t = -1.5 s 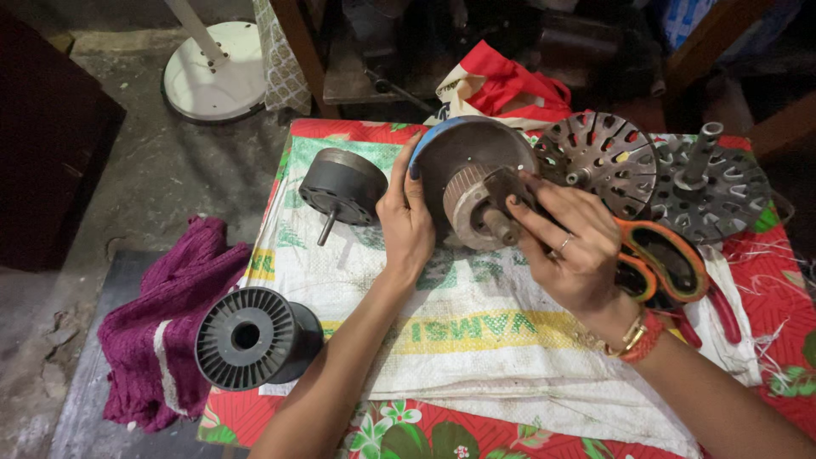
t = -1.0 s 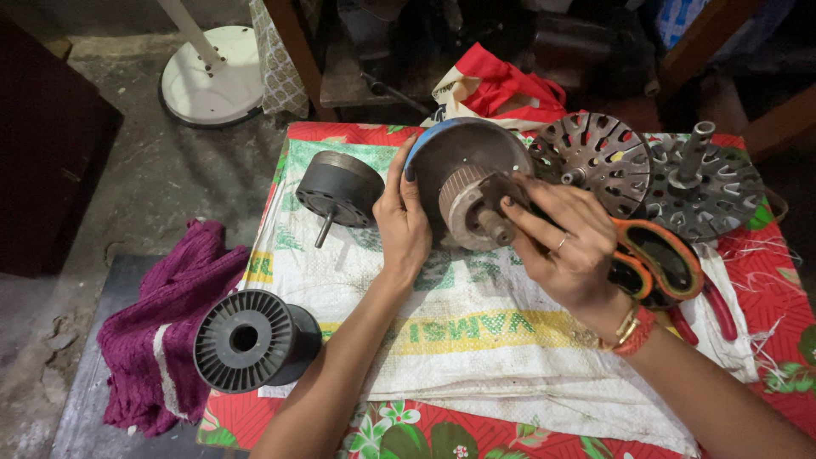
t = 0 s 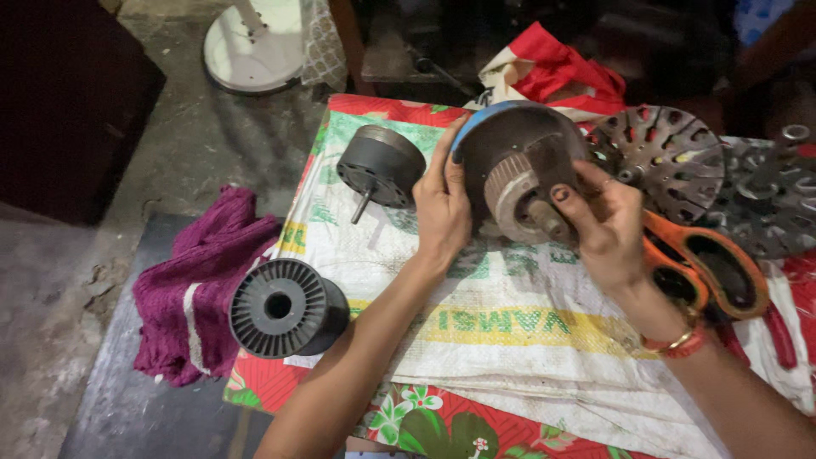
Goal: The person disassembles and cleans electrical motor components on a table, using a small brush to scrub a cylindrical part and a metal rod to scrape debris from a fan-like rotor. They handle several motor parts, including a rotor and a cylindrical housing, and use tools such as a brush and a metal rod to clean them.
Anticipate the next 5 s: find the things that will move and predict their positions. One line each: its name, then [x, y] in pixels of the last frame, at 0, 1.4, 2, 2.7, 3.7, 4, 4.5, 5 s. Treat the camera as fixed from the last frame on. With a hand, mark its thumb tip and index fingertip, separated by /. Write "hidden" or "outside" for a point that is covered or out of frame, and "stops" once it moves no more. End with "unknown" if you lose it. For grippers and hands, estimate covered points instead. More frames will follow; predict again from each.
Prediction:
dark sandpaper strip: [551, 167] [510, 187] [538, 188] [536, 189] [512, 195] [539, 193] [513, 193] [501, 193]
right hand: [559, 192]/[551, 173] [544, 200]/[549, 170] [549, 197]/[525, 156] [548, 199]/[526, 155] [540, 203]/[542, 169] [546, 198]/[518, 147] [538, 200]/[531, 160] [552, 210]/[562, 170]

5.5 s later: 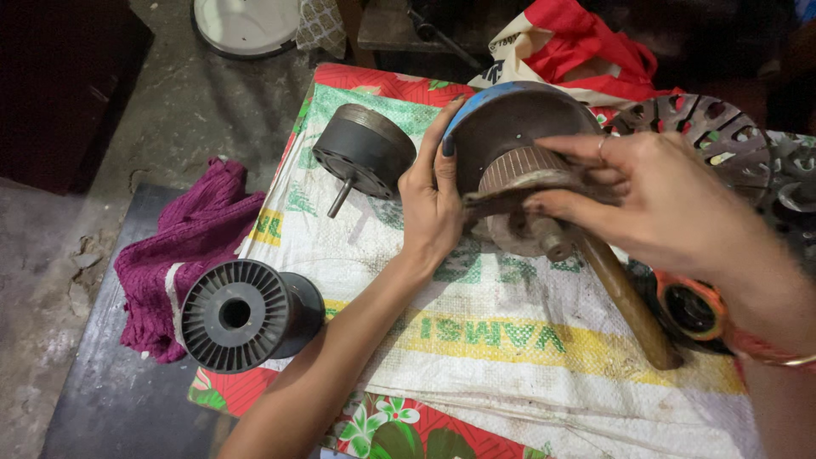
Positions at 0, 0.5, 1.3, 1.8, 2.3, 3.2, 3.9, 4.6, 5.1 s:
dark sandpaper strip: [514, 199] [542, 195] [525, 197] [543, 196] [522, 193] [508, 195] [524, 193] [502, 196] [532, 196]
right hand: [550, 209]/[549, 157] [555, 205]/[528, 143] [552, 208]/[535, 152] [550, 204]/[522, 143] [549, 201]/[529, 146] [538, 202]/[545, 142] [543, 203]/[522, 143] [545, 204]/[556, 148] [552, 206]/[523, 144]

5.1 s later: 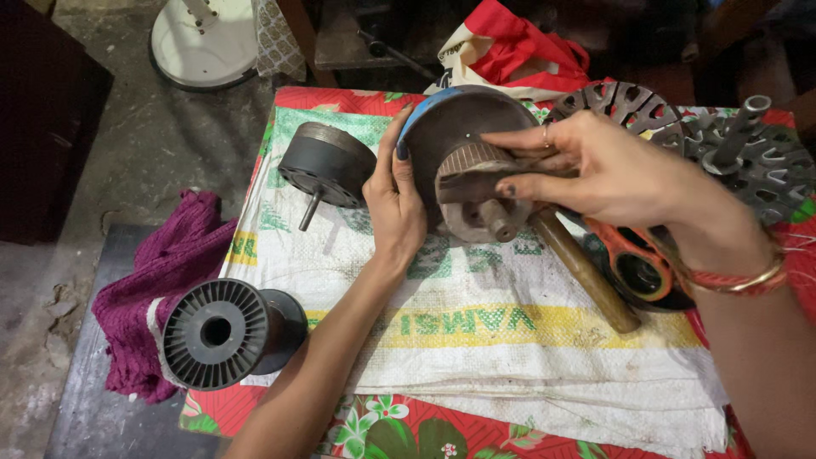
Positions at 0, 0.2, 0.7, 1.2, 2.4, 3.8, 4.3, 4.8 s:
dark sandpaper strip: [482, 186] [457, 187] [453, 183] [467, 169] [447, 177] [490, 178] [488, 173] [473, 146]
left hand: [402, 148]/[404, 110] [401, 146]/[403, 108] [400, 139]/[402, 101] [397, 140]/[404, 102] [398, 132]/[428, 115] stops
right hand: [498, 192]/[469, 141] [494, 192]/[491, 145] [486, 182]/[487, 126] [503, 178]/[501, 132] [507, 191]/[521, 148] [502, 196]/[485, 139] [514, 190]/[481, 148] [521, 164]/[476, 140]

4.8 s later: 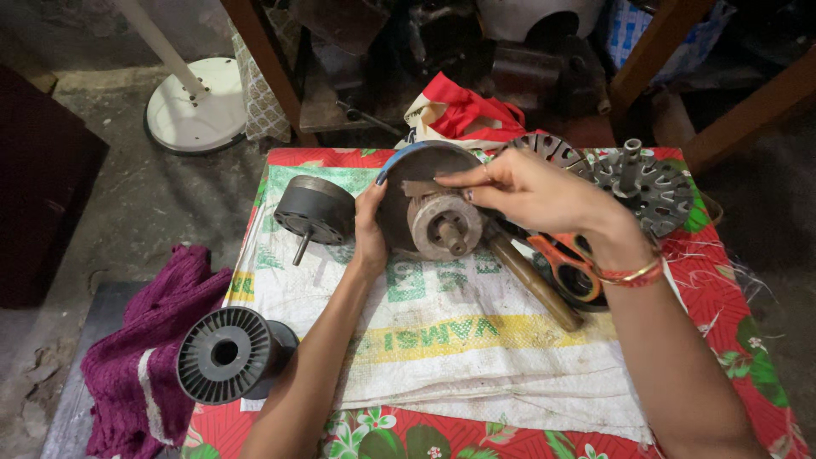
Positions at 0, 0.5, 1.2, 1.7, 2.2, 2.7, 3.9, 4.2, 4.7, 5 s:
dark sandpaper strip: [432, 189] [430, 193] [430, 193] [432, 191] [434, 183] [435, 187] [446, 180] [445, 194] [425, 208] hidden
right hand: [468, 200]/[435, 184] [461, 191]/[443, 181] [467, 191]/[454, 189] [459, 191]/[442, 180] [466, 190]/[452, 179] [469, 194]/[459, 187] [471, 192]/[488, 207] [456, 202]/[457, 187] [417, 217]/[411, 185] [410, 232]/[419, 210]

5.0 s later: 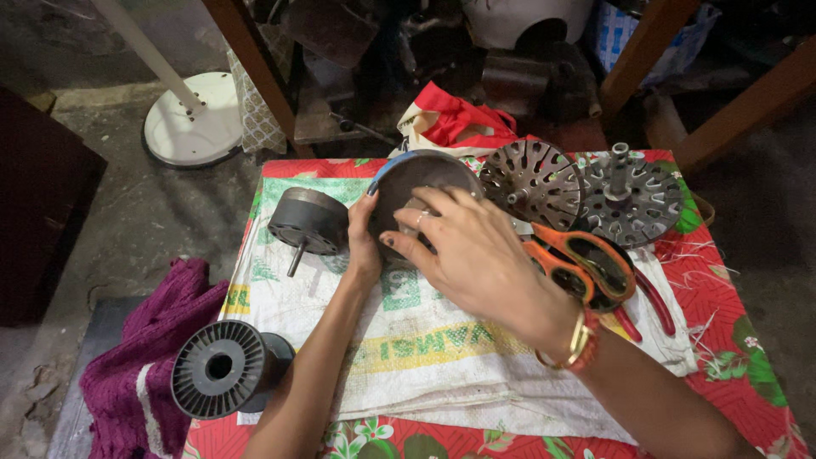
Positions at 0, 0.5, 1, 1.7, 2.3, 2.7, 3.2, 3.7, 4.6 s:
left hand: [366, 196]/[385, 189] [366, 198]/[381, 184] [369, 196]/[392, 184] [370, 196]/[393, 189] [369, 193]/[392, 185] [367, 196]/[384, 184] [372, 196]/[394, 187] [384, 200]/[397, 190] [392, 214]/[390, 205]
right hand: [397, 242]/[406, 219] [370, 245]/[391, 220] [374, 267]/[397, 236] [403, 269]/[403, 259] [406, 246]/[400, 208] [388, 219]/[454, 221] [413, 216]/[458, 195] [482, 260]/[479, 241] [483, 288]/[516, 203]

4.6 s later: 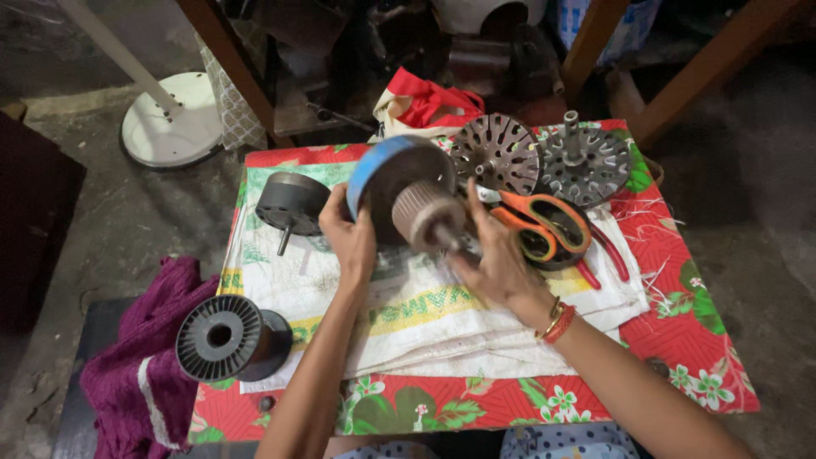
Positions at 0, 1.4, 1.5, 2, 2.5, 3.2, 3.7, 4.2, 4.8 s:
rotor with blue housing: [407, 191] [369, 234] [365, 235] [361, 238] [366, 184] [387, 150] [395, 152] stops
gray slotted stator with long shaft: [580, 163] [580, 163] [580, 163] [580, 163] [580, 163] [580, 163] [580, 171] [586, 163] [523, 179]
orange-handled scissors: [525, 218] [525, 218] [525, 218] [525, 218] [525, 218] [467, 251] stops
left hand: [365, 197]/[363, 189] [347, 231]/[340, 194] [351, 231]/[334, 188] [361, 231]/[331, 168] [348, 209]/[309, 159] [382, 211]/[369, 167] stops
right hand: [452, 258]/[477, 177] [447, 246]/[448, 211] [433, 255]/[444, 196] [355, 243]/[363, 203] [380, 177]/[370, 154] [399, 178]/[403, 112] [574, 102]/[557, 120] [621, 85]/[612, 120] [555, 83]/[558, 132]

